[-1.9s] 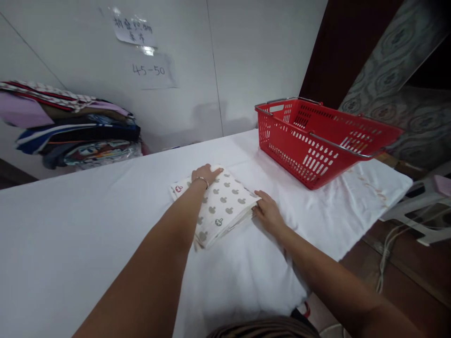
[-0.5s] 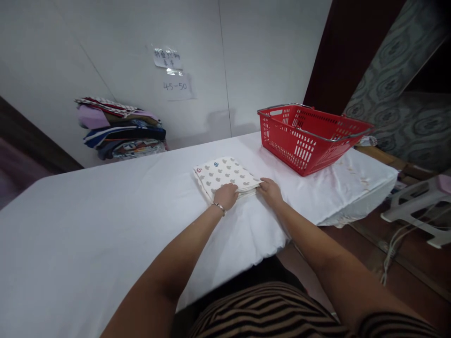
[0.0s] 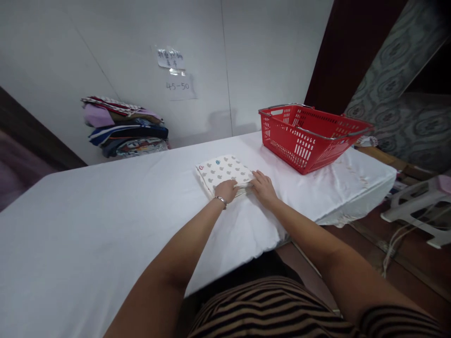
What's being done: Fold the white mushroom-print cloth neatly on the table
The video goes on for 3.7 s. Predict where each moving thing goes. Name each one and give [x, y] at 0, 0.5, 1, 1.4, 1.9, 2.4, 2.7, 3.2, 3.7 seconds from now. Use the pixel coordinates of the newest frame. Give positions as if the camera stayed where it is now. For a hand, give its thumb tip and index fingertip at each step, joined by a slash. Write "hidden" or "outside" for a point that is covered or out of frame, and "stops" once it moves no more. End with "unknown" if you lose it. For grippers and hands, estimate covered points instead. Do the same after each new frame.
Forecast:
left hand: [238, 187]/[238, 187] [240, 194]/[240, 189] [235, 197]/[239, 191] [231, 199]/[238, 190] [215, 200]/[217, 196] [208, 189]/[207, 187] [207, 189]/[206, 187] [201, 179]/[203, 181] [201, 173]/[200, 175]
right hand: [254, 187]/[250, 185] [252, 186]/[250, 187] [255, 186]/[250, 186] [257, 190]/[246, 184] [243, 187]/[242, 182] [209, 187]/[214, 189] [211, 186]/[211, 188] [208, 193]/[208, 192] [207, 193]/[204, 193]

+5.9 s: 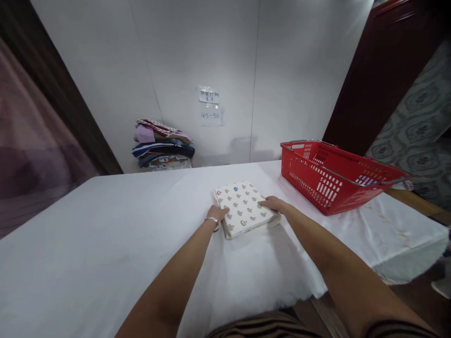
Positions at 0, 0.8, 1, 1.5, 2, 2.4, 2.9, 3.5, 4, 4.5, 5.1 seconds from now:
right hand: [259, 204]/[263, 203] [249, 217]/[247, 209] [242, 205]/[240, 206] [223, 196]/[225, 197] [224, 194]/[221, 192] [217, 189]/[222, 191] [216, 191]/[221, 191] [214, 201]/[215, 193] [228, 212]/[227, 205] [282, 228]/[277, 217] [273, 229]/[274, 213]

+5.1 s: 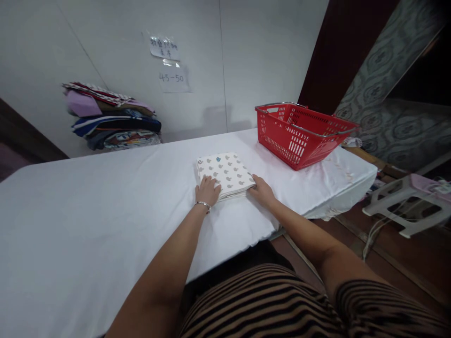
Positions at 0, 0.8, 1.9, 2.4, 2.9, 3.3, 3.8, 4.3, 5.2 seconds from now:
left hand: [219, 185]/[217, 180] [219, 186]/[218, 180] [204, 191]/[203, 190] [211, 194]/[207, 191] [208, 200]/[207, 200] [207, 204]/[206, 202] [204, 194]/[202, 197] [207, 202]/[206, 202] [205, 201]/[205, 204]
right hand: [251, 188]/[251, 175] [257, 188]/[253, 177] [239, 199]/[231, 188] [221, 201]/[213, 195] [217, 196]/[214, 194] [216, 200]/[214, 198] [216, 202]/[212, 199] [216, 181]/[214, 182] [200, 168]/[202, 172]

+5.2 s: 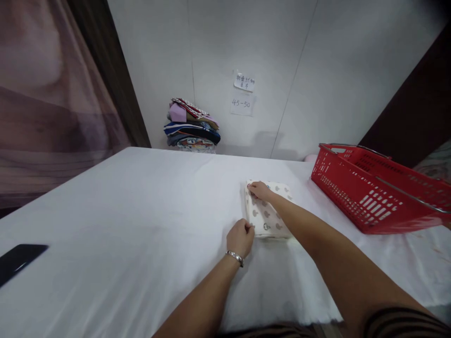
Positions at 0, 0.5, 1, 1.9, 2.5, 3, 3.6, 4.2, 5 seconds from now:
white mushroom-print cloth: [271, 209] [270, 211] [279, 212] [256, 166] [241, 205] [241, 203] [242, 205] stops
left hand: [251, 228]/[250, 231] [253, 222]/[248, 224] [256, 225]/[249, 227] [225, 181]/[228, 171] [223, 235]/[225, 224] [240, 225]/[240, 222] [242, 224]/[241, 225] [240, 229]/[242, 226] [227, 230]/[231, 226]
right hand: [250, 188]/[250, 193] [247, 185]/[244, 181] [253, 184]/[248, 182] [284, 165]/[276, 153] [277, 229]/[265, 217] [274, 221]/[267, 217] [275, 222]/[268, 220] [278, 230]/[270, 224] [278, 228]/[269, 223]

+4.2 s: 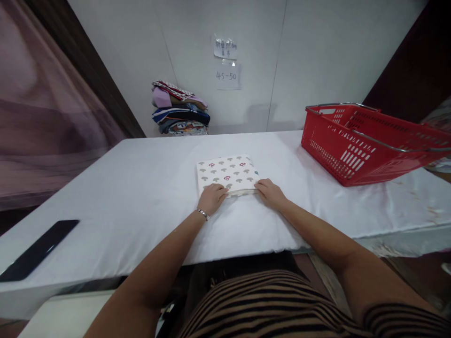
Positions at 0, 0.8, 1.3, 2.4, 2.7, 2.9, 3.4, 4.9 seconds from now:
left hand: [227, 194]/[229, 192] [215, 196]/[219, 193] [204, 196]/[210, 190] [200, 197]/[198, 190] [210, 196]/[206, 199] [213, 193]/[207, 196] [198, 203]/[197, 194] [218, 173]/[212, 167]
right hand: [260, 191]/[253, 188] [261, 191]/[254, 187] [235, 192]/[231, 191] [221, 191]/[221, 193] [220, 190]/[221, 192] [219, 193]/[220, 194] [219, 194]/[218, 194] [240, 185]/[239, 177]

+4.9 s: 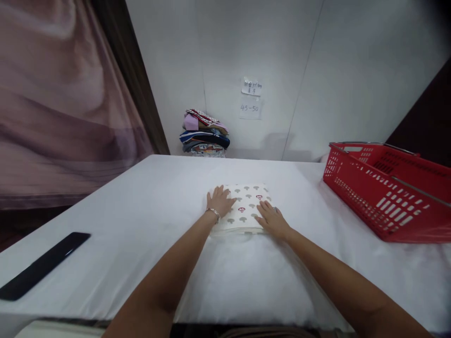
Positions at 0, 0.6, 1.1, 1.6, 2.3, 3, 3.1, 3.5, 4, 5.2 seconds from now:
white mushroom-print cloth: [241, 207] [242, 208] [243, 208] [245, 214] [248, 218] stops
left hand: [235, 201]/[230, 193] [233, 203]/[228, 194] [225, 199]/[215, 191] unknown
right hand: [257, 218]/[256, 208] [252, 196]/[255, 188] [265, 204]/[272, 193] [270, 219]/[282, 207] [279, 244]/[279, 240] [276, 263]/[274, 257] [276, 266]/[272, 256] [281, 251]/[276, 243] [268, 262]/[258, 253] [265, 258]/[256, 251]

